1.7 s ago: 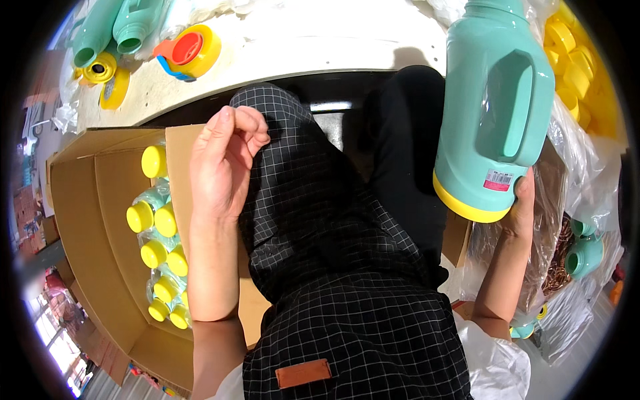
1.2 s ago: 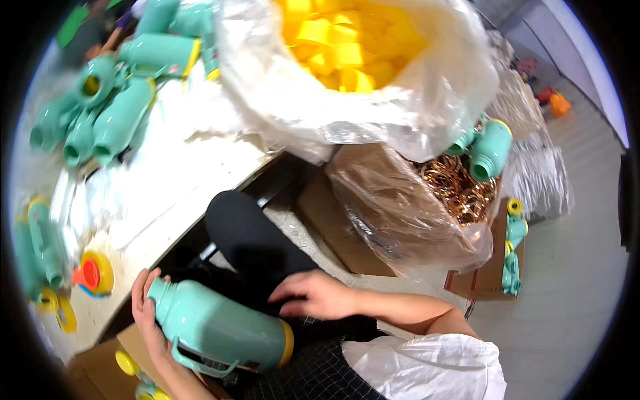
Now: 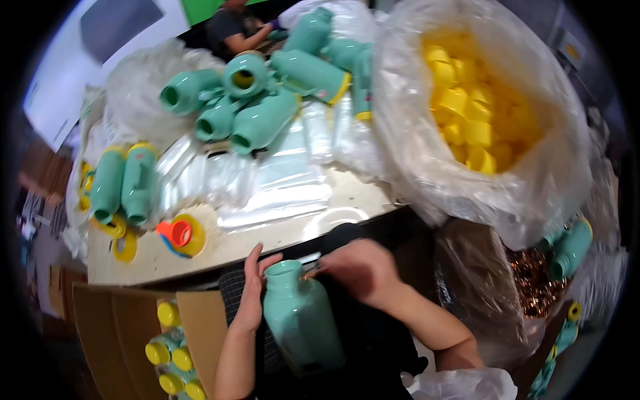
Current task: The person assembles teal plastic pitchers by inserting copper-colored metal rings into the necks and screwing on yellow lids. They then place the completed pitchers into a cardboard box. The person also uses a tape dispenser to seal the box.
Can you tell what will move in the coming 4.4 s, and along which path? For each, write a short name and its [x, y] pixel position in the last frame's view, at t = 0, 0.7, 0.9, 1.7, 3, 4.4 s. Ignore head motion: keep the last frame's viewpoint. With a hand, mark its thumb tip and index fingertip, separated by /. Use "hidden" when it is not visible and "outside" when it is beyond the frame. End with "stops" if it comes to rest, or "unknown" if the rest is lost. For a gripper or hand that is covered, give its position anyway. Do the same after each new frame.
teal pitcher with yellow base: [300, 318] [306, 323] [305, 327] [299, 333] [255, 304] [327, 296]
copper ring: [312, 270] [292, 299] [291, 308] [287, 325] hidden hidden
left hand: [255, 275]/[263, 246] [286, 302]/[273, 272] [283, 311]/[266, 279] [274, 290]/[279, 278] [233, 324]/[225, 298] [277, 212]/[285, 218]
right hand: [336, 272]/[328, 263] [311, 296]/[316, 291] [312, 307]/[316, 300] [287, 281]/[280, 275] [319, 345]/[306, 340] [320, 224]/[322, 221]

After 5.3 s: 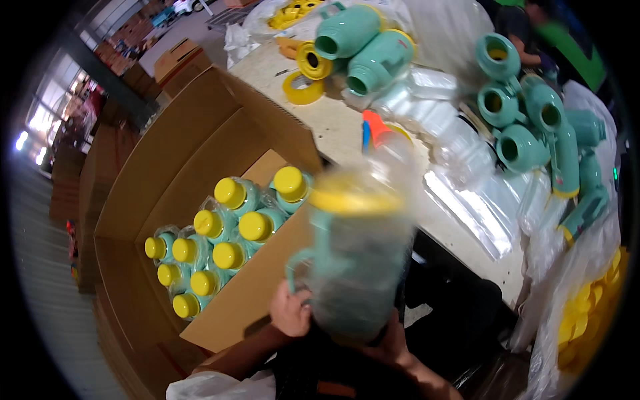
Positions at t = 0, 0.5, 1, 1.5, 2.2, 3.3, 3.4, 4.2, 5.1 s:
teal pitcher with yellow base: [358, 255] [270, 155] hidden hidden hidden hidden hidden hidden hidden
teal pitcher with yellow base: hidden hidden hidden hidden [507, 387] [399, 306] [398, 306] [392, 301] [418, 328]
copper ring: hidden hidden hidden hidden hidden hidden hidden outside [428, 295]
yellow lid: [350, 340] [261, 132] hidden hidden hidden hidden hidden hidden hidden
clear plastic sleeve bag: [362, 235] [271, 158] hidden hidden hidden hidden hidden hidden hidden
left hand: [308, 301]/[306, 278] [270, 163]/[275, 171] [277, 166]/[267, 154] [494, 320]/[513, 310] [526, 351]/[560, 293] [433, 258]/[435, 248] [431, 257]/[433, 248] [430, 255]/[429, 240] [440, 291]/[448, 258]
right hand: [351, 343]/[375, 300] [318, 286]/[336, 243] unknown

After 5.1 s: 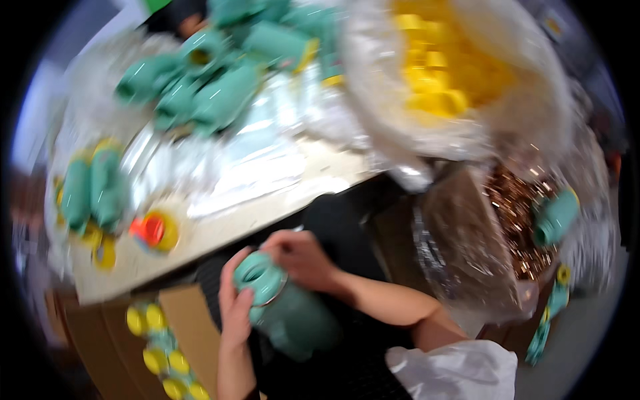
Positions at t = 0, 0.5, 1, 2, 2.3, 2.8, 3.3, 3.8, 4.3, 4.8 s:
teal pitcher with yellow base: [288, 310] [290, 315] [295, 325] [241, 282] [205, 284] [314, 281] [307, 287] [307, 287] [307, 287] [185, 325]
copper ring: [264, 285] [270, 304] [283, 324] [268, 334] [268, 340] hidden hidden hidden hidden hidden
yellow lid: hidden hidden hidden [415, 89] [305, 338] hidden hidden hidden [260, 346] [243, 382]
clear plastic sleeve bag: hidden hidden hidden hidden hidden hidden [247, 172] [261, 175] [293, 198] [175, 319]
left hand: [245, 287]/[238, 252] [261, 314]/[243, 281] [251, 305]/[264, 284] [228, 305]/[224, 292] [212, 311]/[201, 295] [275, 315]/[270, 297] [240, 187]/[238, 188] [240, 198]/[249, 201] [255, 243]/[243, 228] [231, 375]/[218, 372]
right hand: [266, 252]/[261, 254] [290, 286]/[273, 271] [273, 284]/[265, 281] [409, 108]/[408, 91] [298, 327]/[280, 319] [337, 239]/[309, 218] [316, 222]/[302, 212] [285, 198]/[286, 196] [363, 214]/[354, 213] [274, 373]/[241, 337]

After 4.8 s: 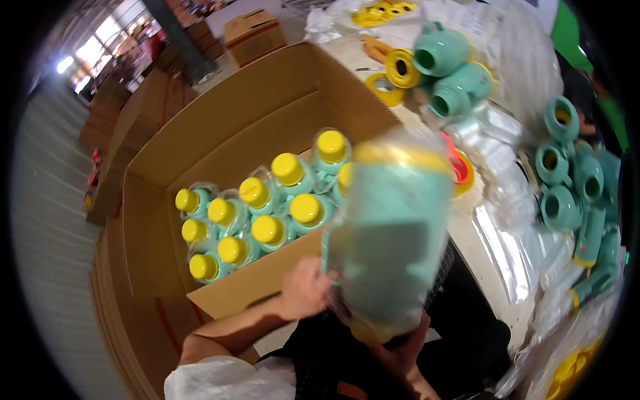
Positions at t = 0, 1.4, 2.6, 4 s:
teal pitcher with yellow base: hidden hidden [455, 362] [426, 344]
copper ring: hidden hidden outside [444, 337]
left hand: [330, 284]/[332, 272] [464, 237]/[481, 228] [500, 348]/[518, 307] [447, 317]/[464, 309]

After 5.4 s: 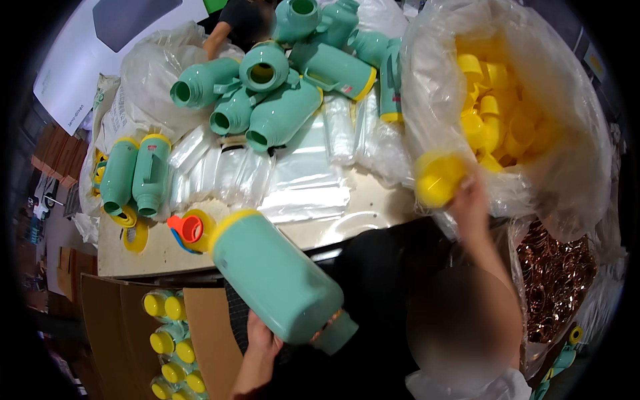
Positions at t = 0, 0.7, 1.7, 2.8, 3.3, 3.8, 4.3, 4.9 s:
teal pitcher with yellow base: [280, 280] [347, 301] [332, 314] [332, 314] [242, 312] [144, 351] [131, 343] hidden
yellow lid: [440, 179] hidden hidden hidden [309, 353] [129, 350] [127, 342] hidden
clear plastic sleeve bag: hidden hidden [322, 199] [367, 212] [238, 293] [149, 350] hidden hidden
left hand: [272, 304]/[273, 289] [342, 318]/[346, 304] [329, 236]/[308, 224] [304, 271]/[300, 259] [263, 355]/[244, 343] [155, 368]/[162, 369] [118, 289]/[98, 284] [103, 214]/[101, 201]
right hand: [455, 193]/[451, 175] [367, 306]/[355, 262] [336, 239]/[336, 237] [419, 238]/[414, 242] [305, 364]/[291, 333] [180, 369]/[154, 344] [294, 320]/[292, 304] [289, 277]/[287, 276]

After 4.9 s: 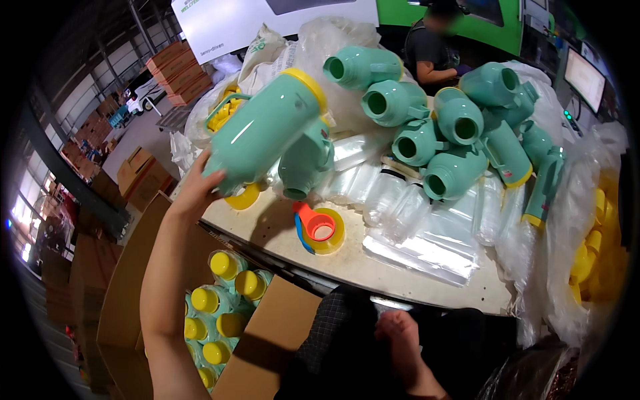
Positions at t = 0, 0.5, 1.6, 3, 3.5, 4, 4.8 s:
teal pitcher with yellow base: [264, 130] [413, 388] [399, 372] [395, 372] [397, 371] [395, 376] [446, 363]
copper ring: hidden hidden hidden [423, 331] [406, 353] [397, 362] [446, 362]
left hand: [222, 169]/[220, 152] [405, 361]/[421, 331] [396, 335]/[405, 306] [413, 341]/[414, 299] [394, 352]/[398, 322] [381, 357]/[391, 332] [364, 343]/[372, 335]
right hand: [386, 321]/[384, 319] [422, 389]/[426, 356] unknown

